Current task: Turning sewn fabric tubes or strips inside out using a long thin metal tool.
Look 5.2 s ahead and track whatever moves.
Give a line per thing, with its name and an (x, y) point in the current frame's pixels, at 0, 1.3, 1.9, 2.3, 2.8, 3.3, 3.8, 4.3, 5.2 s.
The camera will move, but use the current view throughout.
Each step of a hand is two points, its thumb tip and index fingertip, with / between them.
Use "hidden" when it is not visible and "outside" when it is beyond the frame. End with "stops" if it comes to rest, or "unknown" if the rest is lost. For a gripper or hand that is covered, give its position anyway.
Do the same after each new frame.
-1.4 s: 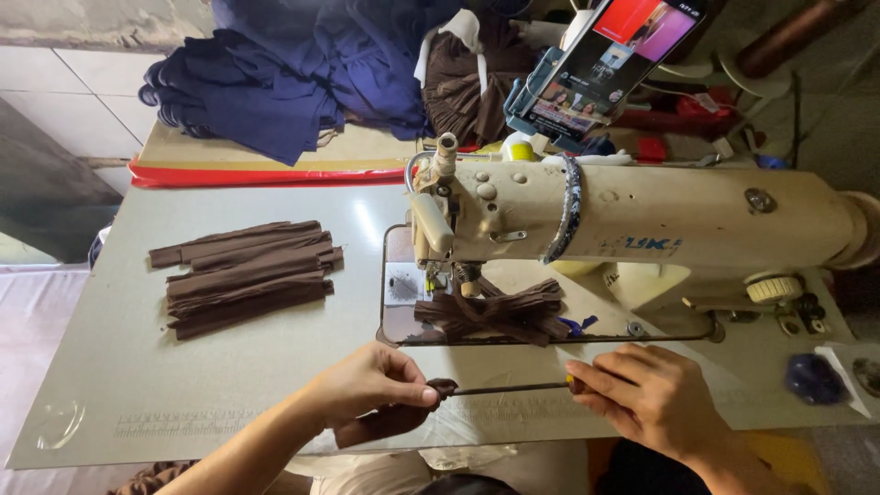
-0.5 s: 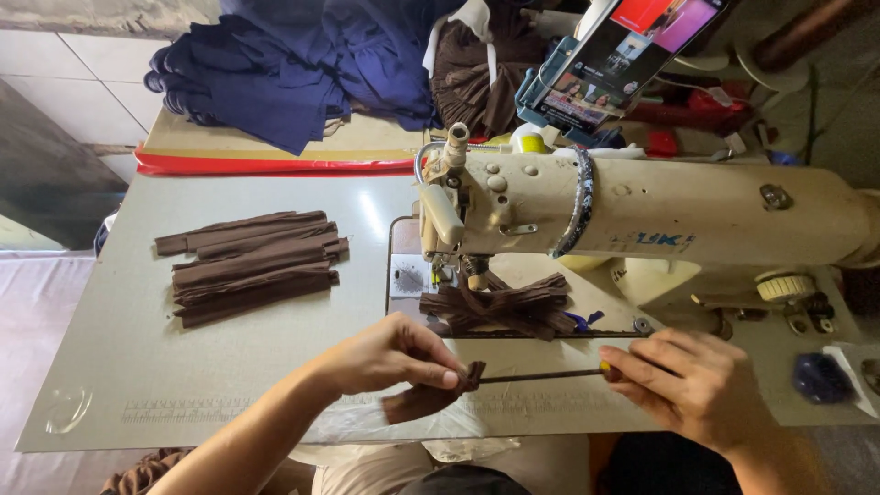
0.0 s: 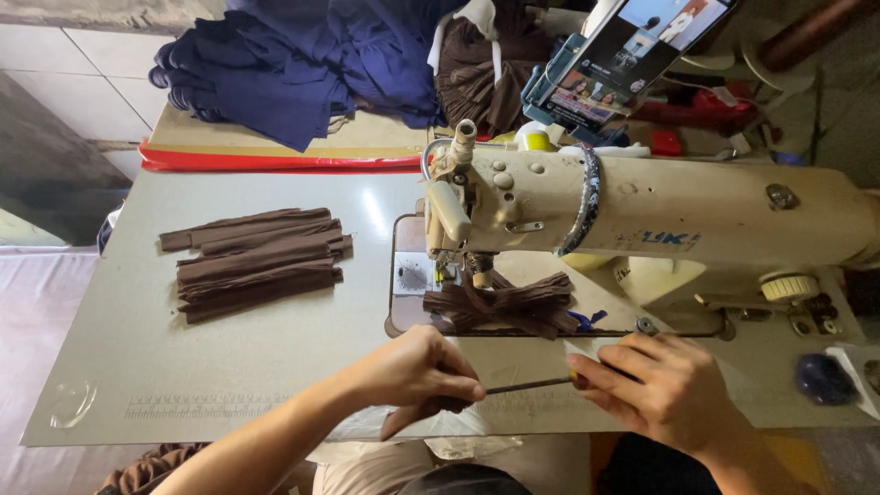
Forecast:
screwdriver with yellow and black handle: (550, 382) (399, 297) (401, 337) (402, 343) (405, 341) (395, 328) (421, 332) (417, 326) (412, 330)
brown fabric tube: (424, 410) (353, 217) (390, 269) (401, 285) (403, 275) (400, 284) (416, 304) (424, 297) (432, 291)
left hand: (476, 399)/(472, 404) (368, 246)/(391, 233) (422, 306)/(416, 298) (413, 326)/(409, 327) (391, 330)/(393, 318) (379, 296)/(392, 277) (387, 316)/(433, 302) (333, 374)/(353, 382) (431, 303)/(422, 291)
right hand: (591, 385)/(582, 359) (397, 333)/(392, 305) (423, 305)/(426, 280) (416, 313)/(420, 308) (408, 319)/(408, 303) (399, 316)/(398, 305) (424, 336)/(421, 304) (423, 302)/(424, 295) (435, 300)/(433, 277)

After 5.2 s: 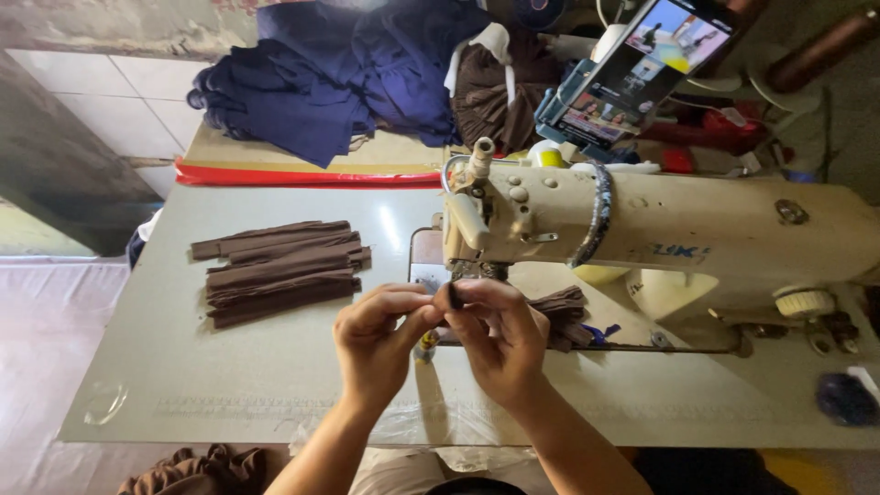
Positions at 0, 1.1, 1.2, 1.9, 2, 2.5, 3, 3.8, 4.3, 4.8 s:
screwdriver with yellow and black handle: (429, 336) (411, 344) (399, 350) (420, 369) (416, 377) (415, 379) (406, 353) (395, 347) (395, 347) (420, 366)
brown fabric tube: (448, 297) (392, 293) (360, 309) (369, 325) (353, 330) (341, 325) (143, 321) (501, 461) (495, 322) (495, 322)
left hand: (446, 309)/(438, 298) (413, 311)/(421, 317) (376, 316)/(396, 318) (349, 323)/(408, 319) (350, 327)/(408, 317) (383, 346)/(418, 359) (193, 334)/(200, 335) (480, 467)/(480, 379) (317, 290)/(327, 264) (316, 290)/(323, 265)
right hand: (452, 305)/(451, 284) (408, 347)/(410, 337) (399, 366)/(397, 333) (438, 402)/(433, 383) (444, 407)/(432, 391) (444, 410)/(427, 395) (435, 381)/(436, 363) (513, 450)/(510, 436) (505, 343)/(525, 314) (484, 391)/(477, 365)

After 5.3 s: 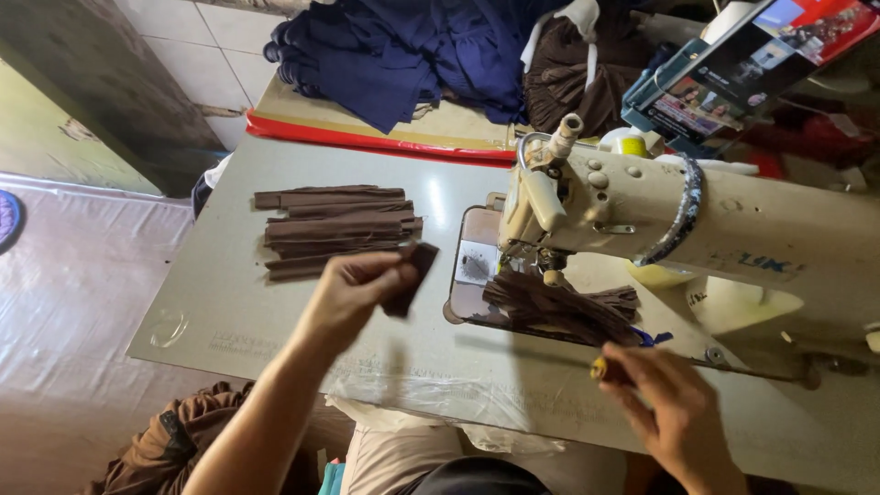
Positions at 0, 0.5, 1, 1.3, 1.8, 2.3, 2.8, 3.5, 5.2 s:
screwdriver with yellow and black handle: (577, 364) (598, 349) (605, 347) (613, 347) (657, 369) (689, 384) (699, 390) (689, 403) (633, 384)
brown fabric tube: (408, 279) (464, 323) (470, 327) (475, 330) (485, 364) (517, 388) (524, 391) (540, 411) (499, 321)
left hand: (396, 267)/(409, 259) (453, 302)/(457, 315) (462, 306)/(464, 317) (465, 305)/(466, 317) (485, 350)/(491, 352) (509, 372)/(521, 362) (521, 384)/(525, 387) (545, 403)/(538, 408) (489, 476)/(490, 455)
right hand: (603, 394)/(601, 359) (637, 369)/(654, 339) (645, 369)/(662, 338) (650, 370)/(668, 339) (673, 378)/(684, 345) (682, 398)/(687, 367) (681, 408)/(687, 374) (668, 416)/(676, 384) (624, 414)/(623, 389)

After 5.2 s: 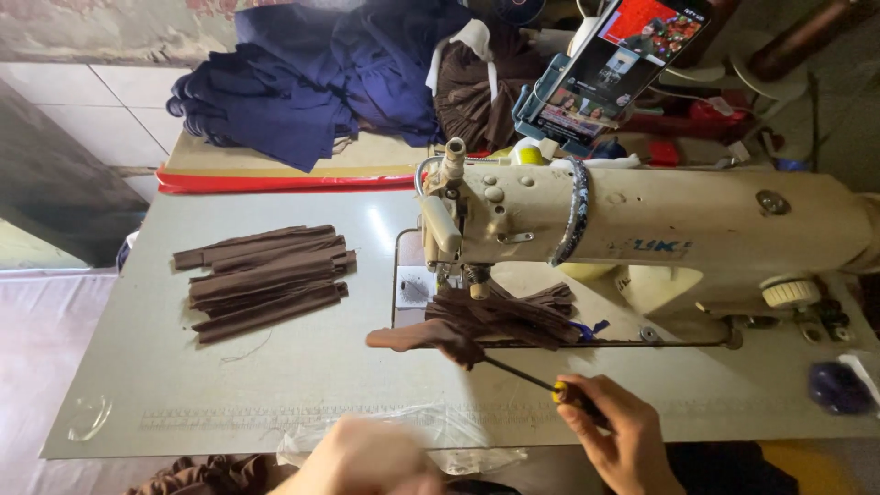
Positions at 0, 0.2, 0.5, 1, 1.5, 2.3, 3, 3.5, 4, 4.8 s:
screwdriver with yellow and black handle: (533, 381) (496, 376) (465, 370) (405, 290) (426, 318) (421, 321) (407, 324) (417, 322) (415, 325) (412, 329)
brown fabric tube: (426, 338) (385, 331) (394, 304) (367, 212) (416, 252) (439, 263) (428, 269) (444, 270) (442, 285) (403, 311)
left hand: (428, 494)/(432, 473) (429, 355)/(434, 312) (387, 293)/(424, 285) (404, 236)/(402, 231) (448, 283)/(449, 282) (413, 298)/(414, 299) (413, 272)/(420, 271) (420, 288)/(427, 291) (426, 308)/(427, 292) (396, 320)/(424, 289)
right hand: (561, 406)/(559, 382) (521, 411)/(521, 379) (487, 406)/(485, 384) (406, 321)/(404, 300) (435, 297)/(440, 261) (433, 305)/(434, 299) (423, 298)/(436, 303) (432, 301)/(445, 306) (433, 305)/(441, 315) (415, 327)/(420, 327)

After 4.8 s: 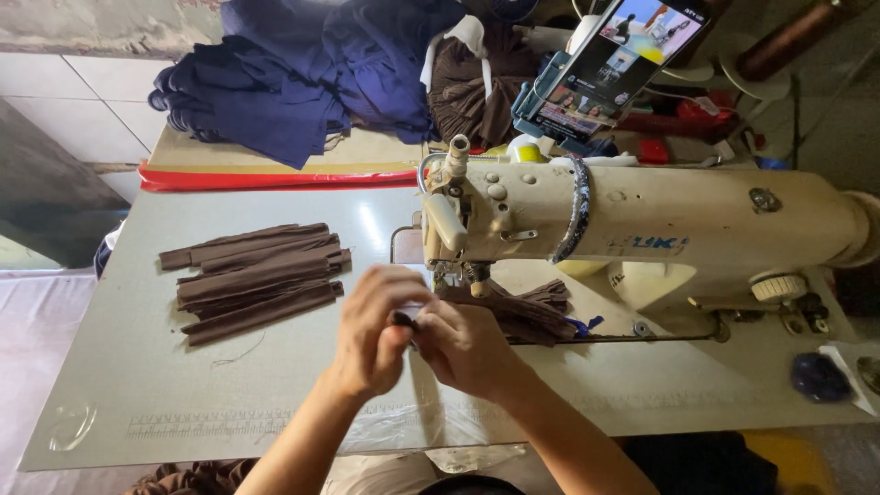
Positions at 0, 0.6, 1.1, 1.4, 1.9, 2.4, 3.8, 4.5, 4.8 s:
screwdriver with yellow and black handle: (414, 338) (406, 337) (399, 336) (382, 347) (394, 369) (416, 377) (574, 409) (561, 380) (545, 393)
brown fabric tube: (404, 320) (449, 312) (364, 320) (317, 314) (309, 332) (350, 350) (503, 448) (487, 346) (487, 346)
brown fabric tube: (264, 313) (264, 313) (264, 313) (264, 313) (264, 313) (264, 313) (264, 313) (264, 313) (303, 311)
left hand: (400, 331)/(425, 297) (437, 330)/(454, 314) (344, 324)/(383, 328) (245, 310)/(295, 289) (275, 334)/(320, 337) (373, 335)/(393, 359) (495, 489)/(504, 406) (288, 309)/(283, 298) (292, 317)/(280, 302)
right hand: (416, 336)/(421, 335) (427, 331)/(420, 317) (381, 344)/(379, 325) (406, 375)/(413, 352) (431, 405)/(415, 388) (439, 403)/(435, 370) (522, 471)/(545, 445) (539, 387)/(564, 380) (529, 399)/(546, 393)

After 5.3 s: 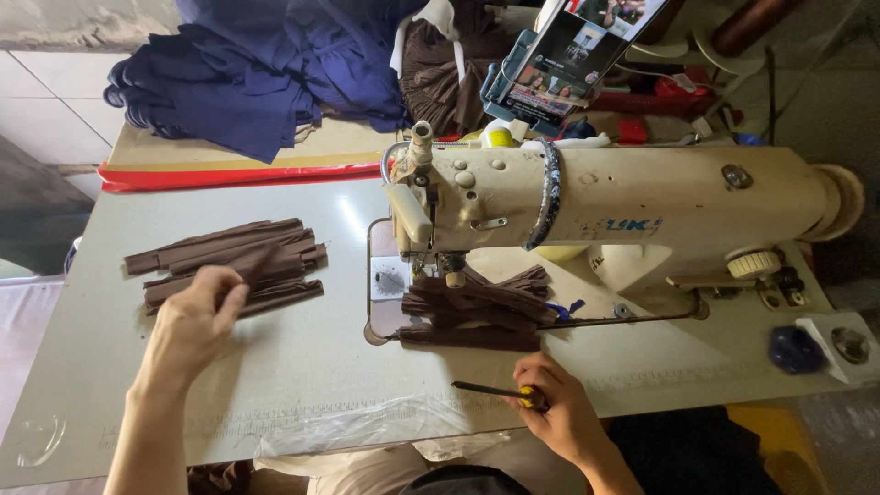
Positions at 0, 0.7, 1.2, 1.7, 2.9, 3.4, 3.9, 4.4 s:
screwdriver with yellow and black handle: (512, 395) (505, 395) (520, 355) (515, 352) (520, 351) (544, 363) (556, 372) (550, 370)
brown fabric tube: (247, 275) (314, 348) (352, 368) (356, 368) (367, 367) (394, 385) (428, 396) (438, 401)
left hand: (242, 298)/(238, 294) (320, 355)/(317, 315) (373, 348)/(377, 318) (384, 351)/(387, 322) (392, 352)/(397, 322) (416, 368)/(423, 359) (432, 388)/(451, 356) (441, 392)/(461, 382)
right hand: (508, 403)/(520, 392) (507, 422)/(531, 396) (547, 368)/(552, 334) (544, 361)/(553, 326) (550, 357)/(561, 326) (573, 359)/(582, 322) (582, 376)/(589, 341) (574, 376)/(582, 342)

